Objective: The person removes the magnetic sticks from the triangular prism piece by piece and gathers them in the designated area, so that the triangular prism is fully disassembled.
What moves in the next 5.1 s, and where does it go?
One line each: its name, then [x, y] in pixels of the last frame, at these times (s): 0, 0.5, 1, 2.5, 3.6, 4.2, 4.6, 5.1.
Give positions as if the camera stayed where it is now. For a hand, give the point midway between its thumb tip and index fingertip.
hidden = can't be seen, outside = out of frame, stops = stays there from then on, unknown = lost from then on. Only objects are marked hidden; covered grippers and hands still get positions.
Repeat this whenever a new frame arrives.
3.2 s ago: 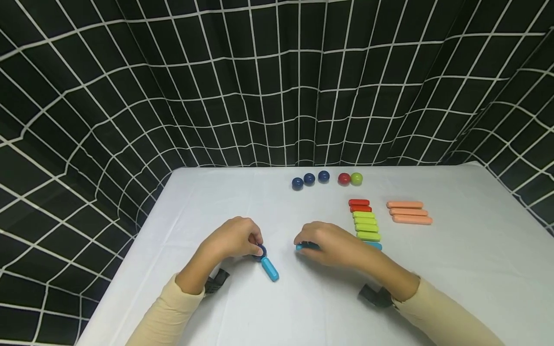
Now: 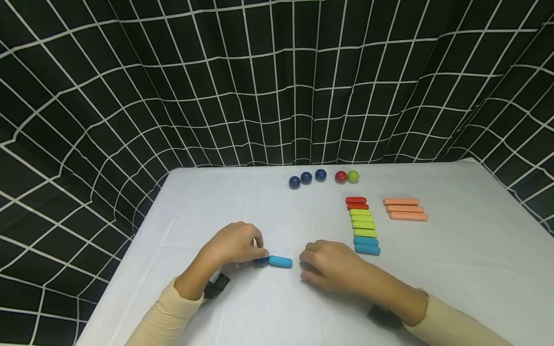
light blue magnetic stick: [280, 261] [283, 265] [283, 265] [323, 251] [362, 259] [369, 257] stops
dark blue magnetic ball: [261, 259] [265, 260] [266, 262] [265, 261] [266, 261] [266, 261] [266, 261] [267, 243]
left hand: [269, 255] [269, 263] [269, 264] [269, 265] [270, 264] [269, 264] [270, 263] [271, 244]
right hand: [307, 271] [288, 269] [286, 270] [325, 255] [362, 261] [370, 259] stops

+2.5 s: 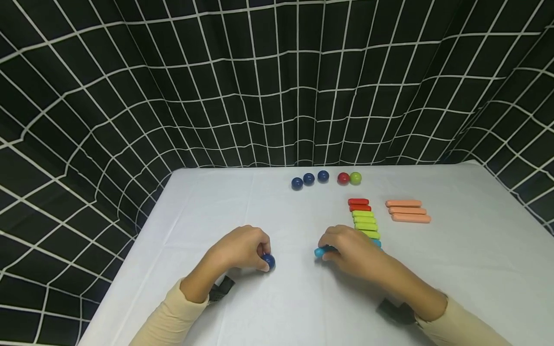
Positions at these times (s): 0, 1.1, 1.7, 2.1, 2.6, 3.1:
light blue magnetic stick: [325, 252] [365, 260] [372, 258] stops
dark blue magnetic ball: [268, 261] [269, 262] [269, 262] [269, 262] [269, 243] [277, 199]
left hand: [272, 265] [273, 264] [272, 264] [273, 264] [274, 244] [283, 199]
right hand: [327, 255] [365, 262] [373, 260] stops

